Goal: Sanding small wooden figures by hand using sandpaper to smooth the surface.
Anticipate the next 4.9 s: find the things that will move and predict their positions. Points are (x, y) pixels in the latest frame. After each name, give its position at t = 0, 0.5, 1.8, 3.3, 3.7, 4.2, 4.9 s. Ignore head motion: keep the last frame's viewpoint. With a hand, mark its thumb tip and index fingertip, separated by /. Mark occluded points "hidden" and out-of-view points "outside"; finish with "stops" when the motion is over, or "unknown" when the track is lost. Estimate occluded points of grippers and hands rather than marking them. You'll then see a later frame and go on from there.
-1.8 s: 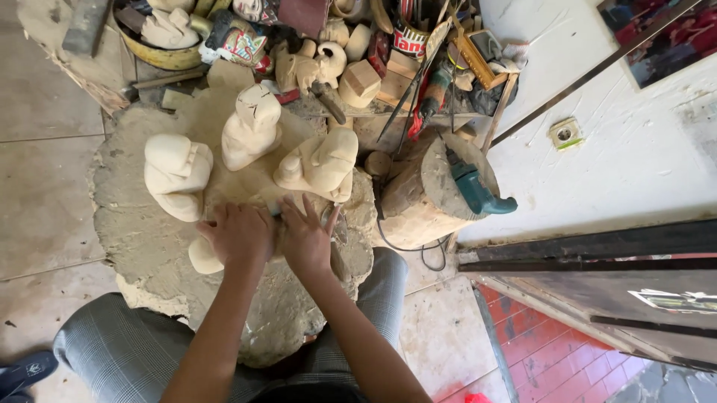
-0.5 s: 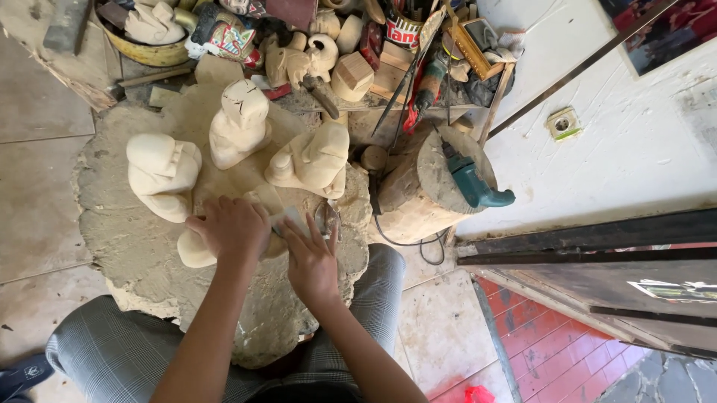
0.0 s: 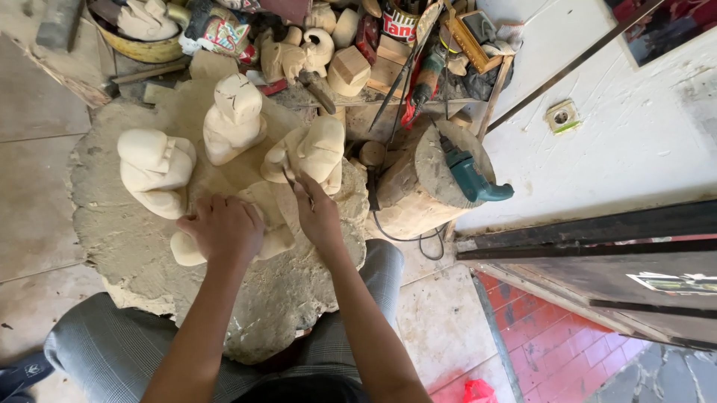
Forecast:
folded piece of sandpaper: (288, 177) (280, 204) stops
carving knife with wooden handle: (324, 230) (322, 237) (297, 237) (294, 237) (294, 237) (295, 235) (303, 234)
left hand: (241, 205)/(233, 211) (258, 210)/(234, 184) (263, 268)/(263, 186) (266, 269)/(263, 189) (275, 267)/(262, 188) (281, 265)/(257, 187) (290, 261)/(251, 187)
right hand: (294, 186)/(297, 173) (318, 245)/(329, 235) (315, 238)/(307, 230) (301, 243)/(317, 237) (299, 247)/(313, 243) (299, 244)/(314, 242) (306, 244)/(322, 249)

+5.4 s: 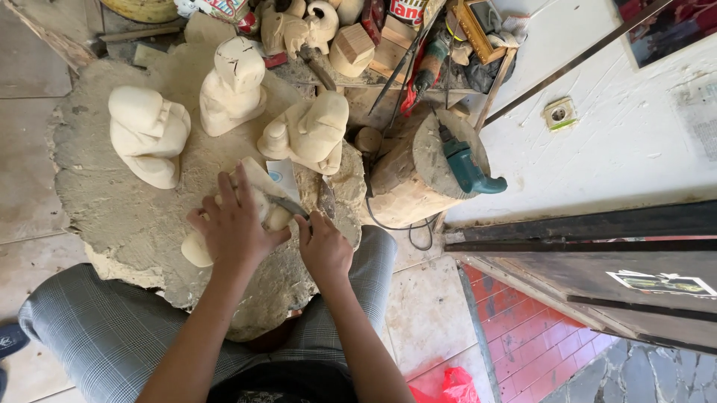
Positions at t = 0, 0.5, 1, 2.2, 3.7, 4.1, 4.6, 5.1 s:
pale carved wooden figure: (239, 215) (240, 216) (241, 215) (242, 215) (225, 211) stops
carving knife with wooden handle: (297, 209) (295, 213) (307, 200) (309, 208) (314, 192) stops
left hand: (293, 234)/(238, 167) (295, 232)/(230, 174) (291, 231)/(229, 171) (293, 231)/(229, 172) (281, 241)/(233, 162) (273, 234)/(230, 165) (280, 237)/(232, 165) (278, 238)/(230, 163)
right hand: (295, 219)/(311, 233) (291, 220)/(303, 237) (308, 208)/(321, 226) (307, 214)/(320, 221) (266, 204)/(265, 189) (268, 226)/(269, 209) (274, 219)/(276, 197) (272, 215)/(267, 206)

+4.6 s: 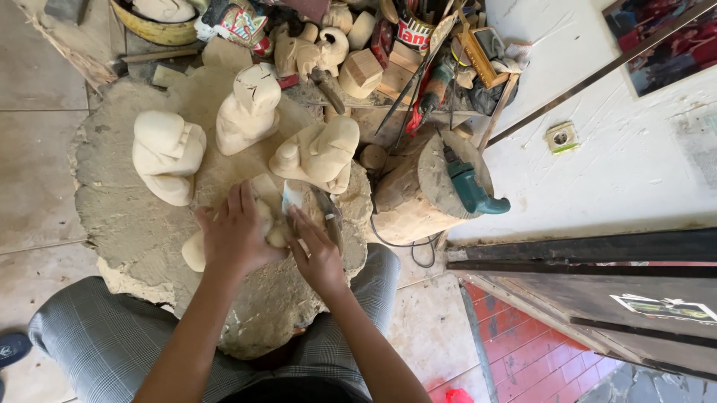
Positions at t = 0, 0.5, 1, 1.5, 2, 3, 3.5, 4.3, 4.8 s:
folded piece of sandpaper: (292, 199) (290, 200) (287, 199) (287, 205) (284, 206) (277, 197) (277, 206) (268, 188) (298, 181)
left hand: (291, 254)/(246, 183) (288, 254)/(245, 181) (282, 254)/(243, 182) (276, 249)/(243, 184) (275, 243)/(244, 183) (295, 254)/(244, 181) (291, 254)/(246, 184) (278, 242)/(245, 179) (291, 254)/(248, 186)
right hand: (285, 236)/(288, 215) (283, 232)/(279, 223) (282, 231)/(279, 220) (287, 233)/(284, 225) (276, 235)/(280, 232) (289, 224)/(274, 210) (289, 226)/(274, 213) (279, 214)/(264, 201) (311, 195)/(305, 184)

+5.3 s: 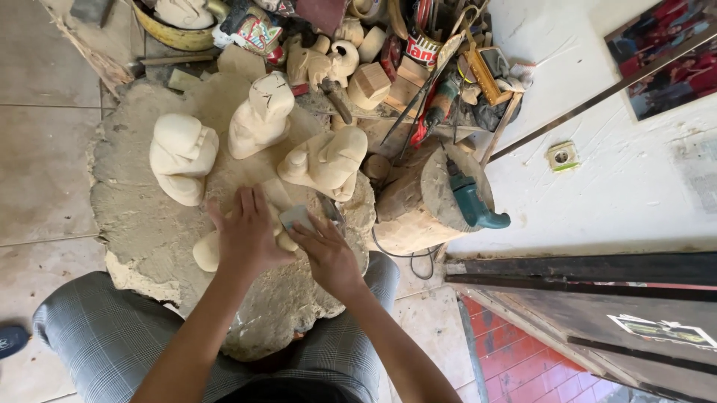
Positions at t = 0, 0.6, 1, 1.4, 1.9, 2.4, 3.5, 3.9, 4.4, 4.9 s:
folded piece of sandpaper: (296, 218) (296, 218) (283, 189) (299, 186) (301, 220) (288, 201) (280, 200) (278, 199) (277, 206) (277, 207)
left hand: (296, 258)/(258, 188) (293, 258)/(260, 187) (294, 260)/(261, 187) (291, 260)/(260, 185) (295, 261)/(259, 184) (278, 251)/(260, 187) (275, 253)/(257, 193) (270, 251)/(257, 194) (271, 248)/(255, 188) (278, 248)/(259, 185)
right hand: (302, 245)/(288, 232) (303, 243)/(288, 229) (288, 220)/(276, 203) (309, 208)/(298, 195) (314, 232)/(305, 226) (292, 229)/(279, 207) (284, 212)/(279, 206) (285, 209)/(280, 197) (283, 211)/(274, 202) (275, 203)/(276, 199)

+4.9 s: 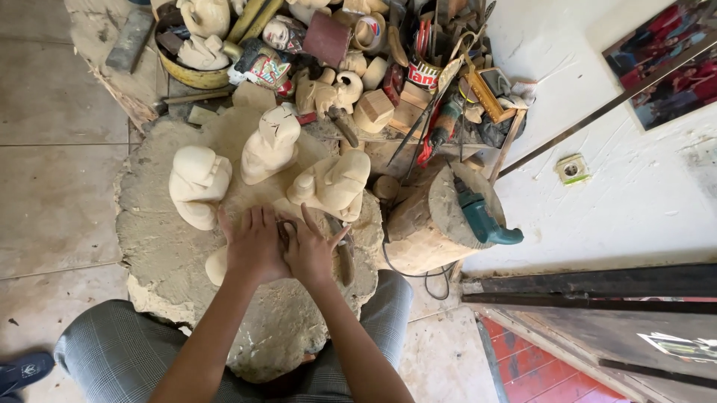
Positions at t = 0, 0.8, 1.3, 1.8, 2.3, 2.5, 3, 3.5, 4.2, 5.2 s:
folded piece of sandpaper: (288, 227) (294, 218) (289, 222) (294, 226) (294, 222) (294, 221) (293, 220) (289, 211) (296, 223) (299, 227)
left hand: (288, 267)/(270, 207) (301, 277)/(270, 210) (296, 269)/(268, 208) (287, 255)/(268, 209) (293, 258)/(269, 209) (298, 265)/(270, 208) (297, 252)/(271, 208) (290, 253)/(270, 206) (295, 256)/(272, 207) (299, 260)/(277, 208)
right hand: (285, 224)/(286, 220) (296, 239)/(293, 230) (299, 237)/(290, 226) (289, 251)/(300, 239) (293, 236)/(297, 242) (297, 234)/(298, 242) (295, 230)/(296, 240) (292, 223)/(293, 230) (297, 232)/(298, 245) (300, 243)/(303, 251)

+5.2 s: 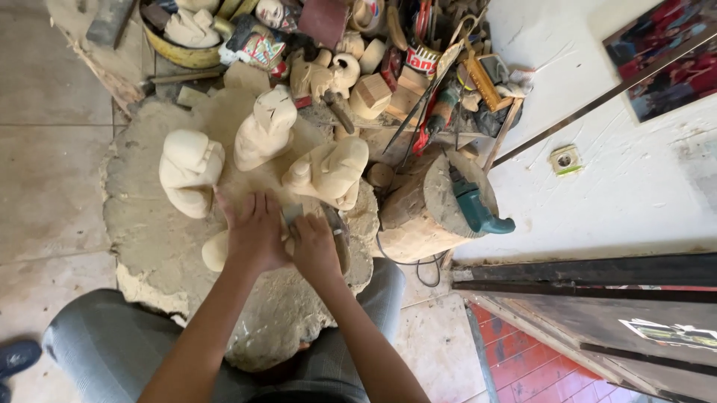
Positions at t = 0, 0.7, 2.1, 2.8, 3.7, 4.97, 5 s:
folded piece of sandpaper: (292, 214) (283, 197) (304, 215) (308, 229) (307, 221) (305, 231) (306, 231)
left hand: (293, 248)/(269, 194) (292, 245)/(269, 192) (301, 266)/(283, 193) (305, 261)/(275, 195) (308, 261)/(271, 194) (312, 255)/(268, 195) (313, 255)/(268, 196)
right hand: (294, 230)/(296, 238) (285, 214)/(288, 221) (308, 232)/(295, 222) (306, 245)/(301, 234) (302, 235)/(300, 224) (309, 240)/(305, 242) (309, 240)/(306, 243)

